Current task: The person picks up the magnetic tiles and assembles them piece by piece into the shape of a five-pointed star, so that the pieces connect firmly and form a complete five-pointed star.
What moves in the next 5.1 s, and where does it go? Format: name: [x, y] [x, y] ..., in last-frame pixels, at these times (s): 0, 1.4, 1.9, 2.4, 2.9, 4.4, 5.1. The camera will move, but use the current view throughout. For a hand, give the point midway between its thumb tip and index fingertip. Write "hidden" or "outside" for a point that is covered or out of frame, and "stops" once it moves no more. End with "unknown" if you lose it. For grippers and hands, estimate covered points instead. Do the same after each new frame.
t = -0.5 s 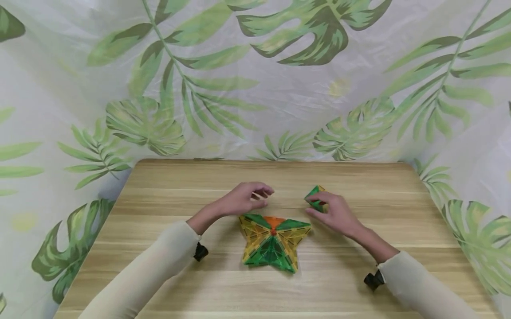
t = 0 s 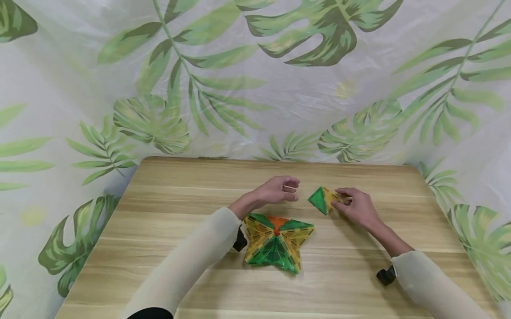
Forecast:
green and yellow magnetic tile pair: [324, 200] [319, 201] [314, 202] [313, 201] [312, 201] [293, 198] [280, 208]
left hand: [289, 189] [300, 197] [295, 196] [298, 194] [296, 196] [274, 192] [263, 202]
right hand: [323, 196] [315, 201] [309, 201] [305, 198] [304, 197] [292, 198] [279, 208]

